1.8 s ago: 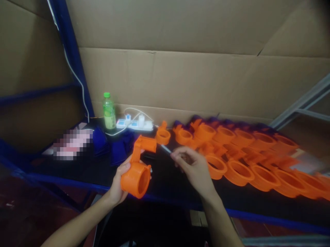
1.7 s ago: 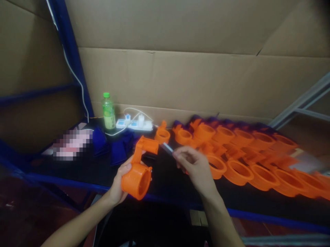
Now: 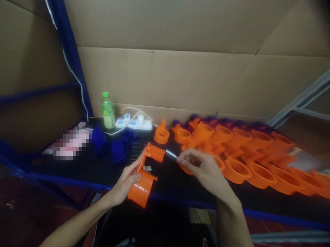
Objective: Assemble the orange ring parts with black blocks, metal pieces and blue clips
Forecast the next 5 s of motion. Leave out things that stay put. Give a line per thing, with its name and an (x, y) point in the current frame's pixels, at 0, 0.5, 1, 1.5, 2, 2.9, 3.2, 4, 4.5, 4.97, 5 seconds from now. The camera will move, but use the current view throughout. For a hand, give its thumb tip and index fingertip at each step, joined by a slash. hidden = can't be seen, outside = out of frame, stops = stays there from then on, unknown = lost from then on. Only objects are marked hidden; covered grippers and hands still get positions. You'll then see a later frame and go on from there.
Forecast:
orange ring part: (143, 181) (144, 182) (145, 184) (145, 184) (146, 190) (134, 183) (130, 181) (139, 189) (136, 190) (132, 188) (133, 189)
flat metal piece: (172, 155) (172, 157) (174, 158) (174, 159) (168, 158) (146, 147) (136, 144) (144, 150) (141, 149) (138, 148) (137, 148)
black block: hidden hidden hidden hidden hidden hidden (154, 154) (153, 157) (141, 154) (138, 152) (137, 152)
left hand: (141, 171)/(149, 157) (143, 173)/(150, 157) (145, 174)/(151, 157) (145, 175)/(150, 155) (148, 183)/(155, 157) (135, 158)/(142, 157) (128, 154)/(135, 164) (140, 159)/(141, 155) (139, 158)/(142, 152) (133, 155)/(140, 153) (133, 155)/(140, 153)
right hand: (177, 156)/(180, 162) (177, 159)/(182, 164) (179, 161)/(183, 164) (180, 162)/(184, 166) (172, 161)/(177, 165) (157, 147)/(154, 147) (156, 157)/(153, 153) (161, 159)/(158, 154) (150, 155)/(145, 149) (139, 136)/(135, 133) (138, 136)/(135, 133)

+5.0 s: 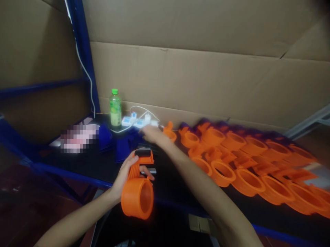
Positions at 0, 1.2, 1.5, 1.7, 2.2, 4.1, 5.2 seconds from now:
orange ring part: (138, 190) (142, 192) (142, 193) (141, 196) (139, 198) (128, 183) (149, 186)
small blue clip: hidden (148, 157) (149, 158) (149, 160) (150, 162) (121, 151) (131, 161)
left hand: (139, 156)/(146, 154) (140, 155)/(139, 154) (141, 156)/(140, 155) (141, 157)/(141, 156) (142, 157)/(143, 157) (122, 145)/(137, 145) (134, 159)/(132, 147)
right hand: (144, 136)/(140, 132) (155, 163)/(152, 158) (154, 166)/(152, 163) (155, 168)/(151, 167) (157, 170)/(152, 167) unknown

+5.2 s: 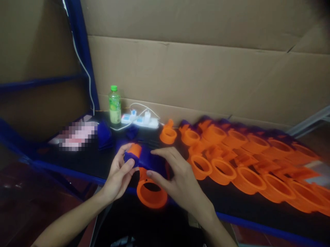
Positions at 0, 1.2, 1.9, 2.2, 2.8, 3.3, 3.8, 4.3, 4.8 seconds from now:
orange ring part: (148, 184) (151, 188) (147, 195) (148, 184) (184, 140) (193, 128) (194, 128) (193, 128) (197, 126)
small blue clip: (130, 159) (133, 173) (134, 196) (132, 170) (175, 126) (184, 116) (185, 116) (183, 117) (188, 116)
large blue cover clip: hidden (157, 173) (159, 196) hidden (185, 123) (189, 115) (190, 115) (188, 115) (193, 115)
left hand: (133, 157)/(131, 145) (144, 176)/(133, 150) (144, 208)/(140, 159) (141, 170)/(132, 147) (149, 166)/(154, 159) (153, 171)/(159, 174) stops
right hand: (149, 170)/(150, 153) (153, 180)/(154, 163) (156, 175)/(153, 169) (151, 183)/(155, 156) unknown

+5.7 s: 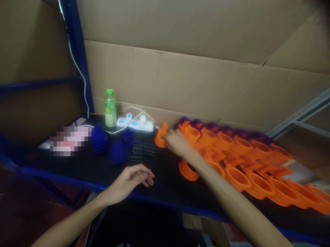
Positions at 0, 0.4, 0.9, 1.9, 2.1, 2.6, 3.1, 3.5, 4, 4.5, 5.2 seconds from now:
orange ring part: (162, 137) (135, 166) (127, 179) (128, 182) (128, 185) (130, 190) (132, 195) (134, 199) (130, 187) (135, 194) (127, 193)
flat metal piece: hidden hidden hidden (146, 171) (154, 160) (159, 165) (156, 162) (148, 159) (138, 149) (139, 153) (135, 152)
black block: hidden hidden hidden hidden hidden hidden hidden hidden (152, 155) (142, 158) (135, 156)
left hand: (148, 173)/(154, 176) (127, 152)/(135, 146) (128, 152)/(135, 151) (132, 156)/(135, 151) (131, 155)/(137, 154) (137, 159)/(144, 156) (143, 164)/(148, 160) (145, 167)/(149, 162) (134, 155)/(137, 155) (141, 160)/(143, 157) (131, 156)/(138, 156)
right hand: (165, 142)/(165, 141) (149, 181)/(147, 176) (147, 176)/(143, 175) (146, 171)/(151, 172) (155, 160)/(159, 163) (157, 157)/(159, 162) (155, 162)/(158, 165) (143, 157)/(147, 160) (156, 156)/(153, 152) (150, 160)/(141, 152) (138, 139)/(134, 137)

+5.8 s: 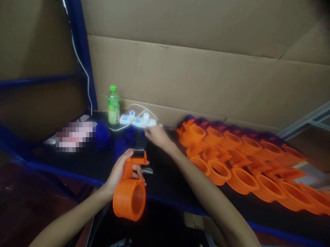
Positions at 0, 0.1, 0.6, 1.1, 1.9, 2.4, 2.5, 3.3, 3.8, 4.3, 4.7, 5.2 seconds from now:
orange ring part: (130, 191) (131, 192) (133, 184) (133, 192) (103, 200) (116, 197) (117, 192) (144, 176) (143, 175) (139, 181) stops
flat metal piece: (139, 150) (138, 150) (133, 146) (136, 148) hidden hidden hidden hidden hidden hidden (121, 159) (126, 153)
black block: (138, 154) (138, 154) (133, 150) (137, 153) hidden hidden hidden hidden hidden hidden hidden hidden
small blue clip: (145, 132) (148, 132) (139, 150) (140, 157) (109, 147) (114, 148) (115, 146) (129, 149) (128, 150) (125, 159) (122, 176) (126, 169)
large blue cover clip: (121, 148) (121, 148) (121, 148) (121, 148) (127, 138) (129, 135) (129, 134) (150, 152) (148, 154) (147, 169) (147, 180) (148, 176)
left hand: (134, 151)/(140, 156) (133, 150)/(141, 156) (130, 148)/(138, 156) (134, 151)/(137, 157) (104, 151)/(131, 138) (114, 148)/(131, 140) (115, 148)/(132, 140) (132, 151)/(128, 135) (132, 151)/(128, 136) (133, 159)/(128, 139) (133, 183)/(130, 145) (135, 173)/(131, 144)
right hand: (146, 132)/(145, 134) (147, 130)/(145, 132) (145, 155)/(141, 149) (149, 165)/(141, 157) (117, 147)/(116, 143) (117, 143)/(121, 143) (127, 143)/(128, 143) (142, 158)/(143, 138) (140, 159)/(140, 142) (142, 156)/(140, 155) (145, 162)/(145, 162) (149, 160)/(145, 157)

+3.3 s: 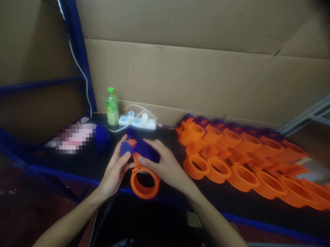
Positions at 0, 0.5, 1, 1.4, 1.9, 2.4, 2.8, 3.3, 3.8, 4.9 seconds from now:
orange ring part: (142, 175) (141, 175) (136, 180) (134, 183) (136, 182) (165, 142) (169, 134) (171, 133) stops
flat metal piece: hidden hidden hidden (119, 159) (124, 153) hidden hidden hidden hidden hidden
small blue clip: (126, 149) (125, 150) (122, 159) (118, 175) (122, 168) (158, 123) (167, 124) (169, 122) stops
large blue cover clip: (147, 151) (145, 153) (143, 168) (142, 178) (144, 175) (168, 130) (172, 125) (177, 124) stops
left hand: (130, 151)/(126, 135) (130, 151)/(126, 136) (131, 159)/(126, 139) (130, 182)/(128, 145) (133, 172)/(129, 144) (126, 147)/(122, 133) (135, 154)/(135, 143) (139, 158)/(140, 148) (140, 157)/(144, 156) (142, 158)/(147, 159)
right hand: (140, 157)/(141, 138) (138, 158)/(138, 142) (140, 156)/(138, 155) (142, 161)/(143, 162) (147, 160)/(143, 157) (162, 151)/(164, 133) (166, 136)/(174, 131) (168, 135)/(175, 129) (167, 146)/(165, 144) unknown

